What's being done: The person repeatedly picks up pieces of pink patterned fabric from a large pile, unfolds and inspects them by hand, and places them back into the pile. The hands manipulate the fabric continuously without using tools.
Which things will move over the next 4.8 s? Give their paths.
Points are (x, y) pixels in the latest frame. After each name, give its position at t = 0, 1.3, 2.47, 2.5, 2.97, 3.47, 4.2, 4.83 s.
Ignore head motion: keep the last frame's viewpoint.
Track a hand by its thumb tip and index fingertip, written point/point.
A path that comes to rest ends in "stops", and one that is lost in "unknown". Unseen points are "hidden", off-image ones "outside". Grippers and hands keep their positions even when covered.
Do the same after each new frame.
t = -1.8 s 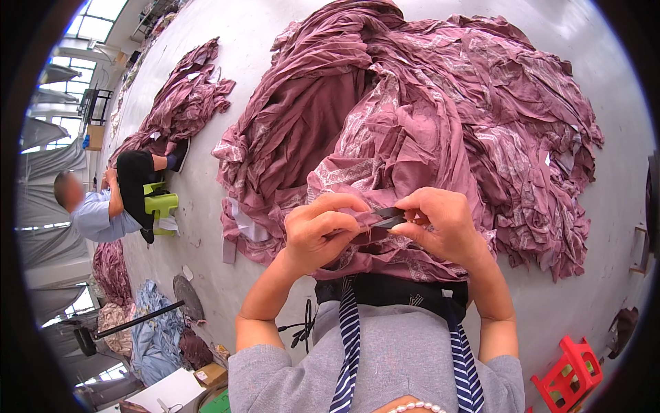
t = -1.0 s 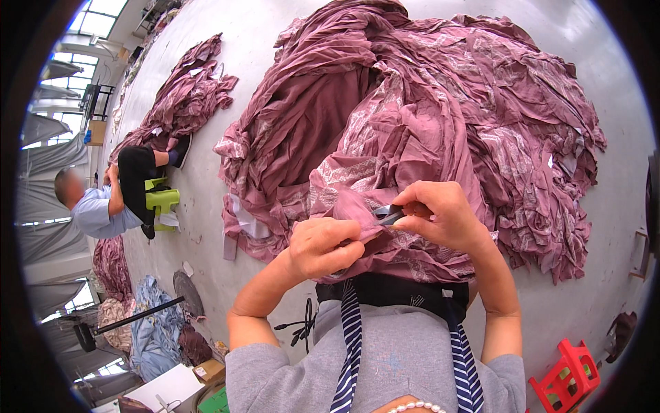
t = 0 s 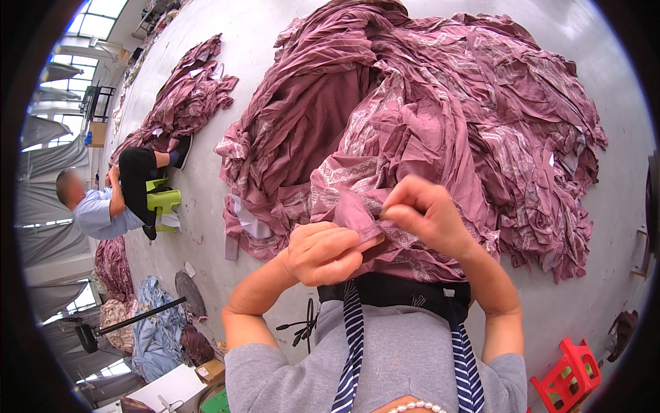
small black thread snips: (386, 215) (495, 191) (492, 130) (495, 131) (499, 123) (489, 148) (458, 213) (493, 191)
pink patterned fabric piece: (384, 178) (407, 174) (361, 108) (361, 108) (361, 108) hidden hidden hidden
pink patterned fabric piece: hidden hidden (468, 107) (472, 106) (474, 86) (418, 156) (385, 176) (417, 168)
left hand: (357, 252)/(355, 254) (391, 240)/(414, 196) (260, 219)/(255, 211) (257, 224)/(252, 216) (270, 220)/(267, 215) (385, 221)/(388, 207) (290, 211)/(298, 204) (363, 172)/(366, 159)
right hand: (387, 216)/(389, 205) (488, 187)/(488, 190) (484, 129)/(485, 134) (483, 126)/(486, 130) (488, 118)/(487, 124) (319, 222)/(313, 205) (443, 206)/(443, 196) (473, 186)/(478, 176)

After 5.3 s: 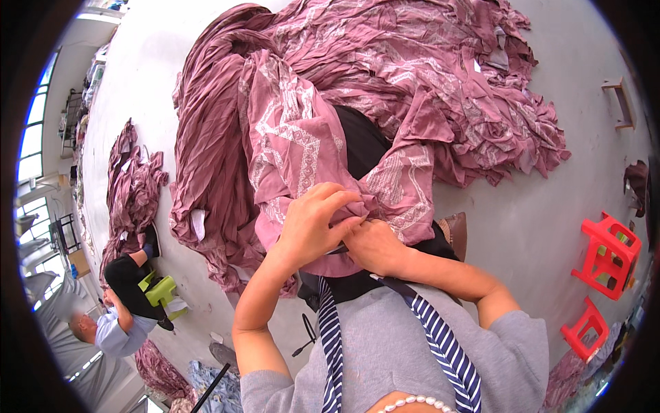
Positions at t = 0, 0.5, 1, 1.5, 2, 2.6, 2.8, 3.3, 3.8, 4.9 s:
small black thread snips: (338, 250) (371, 235) (363, 184) (393, 175) (388, 214) (381, 197) (367, 182) (400, 189) (387, 162) (370, 190)
pink patterned fabric piece: (309, 176) (308, 177) (305, 175) (317, 196) (314, 196) (314, 197) (312, 197) (306, 183) (305, 179) (305, 178)
left hand: (357, 221)/(356, 198) (324, 188)/(325, 186) (306, 186)/(296, 173) (307, 219)/(285, 194) (339, 239)/(334, 228) (356, 255)/(350, 244) (367, 239)/(353, 215) (333, 194)/(349, 207) (336, 190)/(349, 193) (339, 189)/(353, 198)
right hand: (350, 244)/(344, 232) (373, 237)/(364, 220) (332, 200)/(337, 194) (370, 189)/(369, 184) (372, 225)/(374, 214) (368, 210)/(375, 212) (357, 197)/(365, 201) (365, 213)/(365, 179) (380, 174)/(388, 151) (371, 197)/(376, 180)

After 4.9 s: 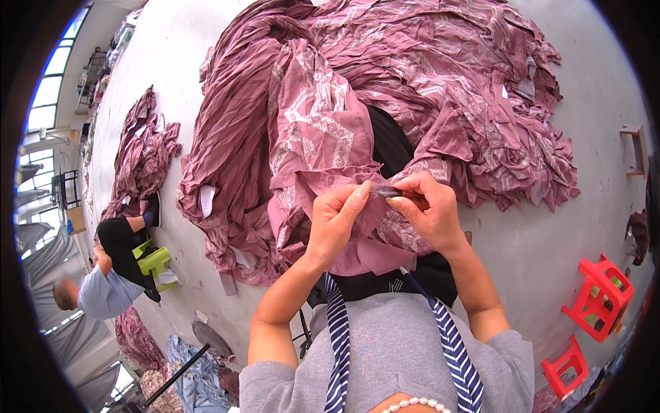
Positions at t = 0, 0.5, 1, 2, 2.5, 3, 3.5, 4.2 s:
small black thread snips: (392, 193) (424, 187) (429, 202) (423, 177) (416, 181) (404, 195) (393, 193) hidden
pink patterned fabric piece: (330, 170) (329, 173) (329, 180) (333, 163) (328, 158) (328, 155) (325, 156) (305, 178)
left hand: (363, 187)/(374, 198) (398, 214)/(399, 209) (388, 222)/(406, 201) (358, 181)/(358, 181) (364, 176)/(357, 177) (367, 179)/(361, 179) (365, 181)/(360, 182) (393, 180)/(388, 183)
right hand: (391, 200)/(399, 184) (398, 189)/(403, 181) (399, 212)/(408, 184) (415, 189)/(407, 187) (410, 183)/(420, 167) (400, 208)/(415, 192) (392, 206)/(405, 187) (405, 187)/(409, 172)

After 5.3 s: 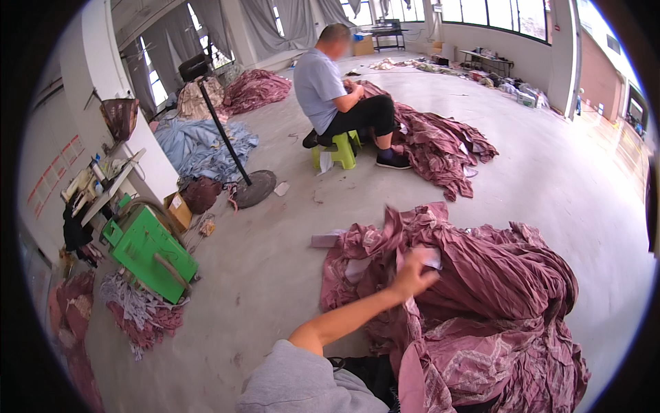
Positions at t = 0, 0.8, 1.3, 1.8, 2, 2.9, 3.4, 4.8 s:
pink patterned fabric piece: (454, 356) (468, 356) (472, 355) (473, 356) (471, 359) (459, 393) (455, 392) (479, 394)
left hand: (435, 276)/(433, 254) (429, 401)/(454, 388) (433, 403)/(454, 390) (433, 404)/(455, 391) (430, 401)/(453, 390) (474, 360)/(470, 371) (466, 379)/(470, 378) outside
right hand: outside outside outside outside outside (362, 399)/(366, 398) (416, 409)/(413, 406) outside

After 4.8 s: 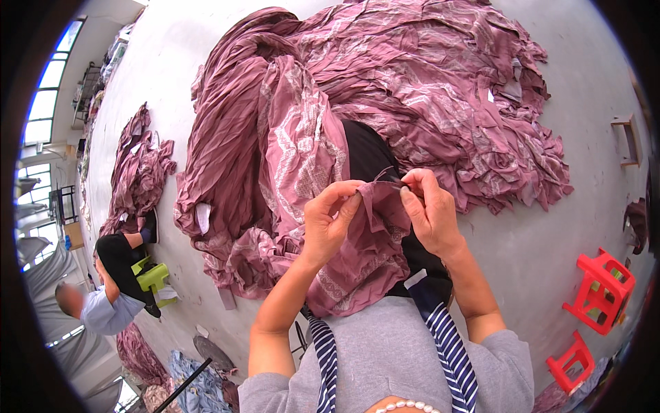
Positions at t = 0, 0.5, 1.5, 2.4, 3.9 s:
small black thread snips: (397, 184) (395, 183) (426, 188) (412, 206) (432, 194)
left hand: (357, 198)/(362, 189) (366, 203)/(371, 194) (382, 219)/(388, 199) (382, 212)/(388, 201) (365, 210)/(373, 191)
right hand: (400, 193)/(408, 183) (400, 194)/(407, 184) (409, 191)/(408, 197) (409, 219)/(423, 198) (409, 192)/(417, 183)

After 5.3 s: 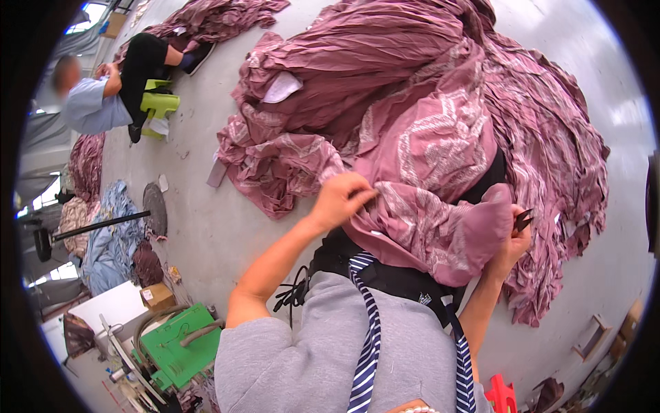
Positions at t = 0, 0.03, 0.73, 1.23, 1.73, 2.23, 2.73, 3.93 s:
small black thread snips: (523, 220) (515, 217) (410, 228) (428, 220) (495, 214) (507, 194) (493, 236) (499, 238)
pink patterned fabric piece: (428, 191) (424, 189) (412, 182) (401, 178) (426, 187) (442, 189) (438, 201) (451, 210)
left hand: (366, 188)/(361, 186) (369, 193)/(364, 191) (312, 129)/(280, 134) (274, 117)/(272, 119) (368, 268)/(383, 261) (451, 198)/(443, 190) (459, 196)/(455, 189) (461, 189)/(463, 180)
right hand: (506, 211)/(504, 210) (498, 210)/(496, 210) (402, 230)/(406, 225) (416, 213)/(417, 212) (516, 189)/(498, 175) (486, 189)/(492, 178) (478, 221)/(488, 219) (484, 225)/(494, 222)

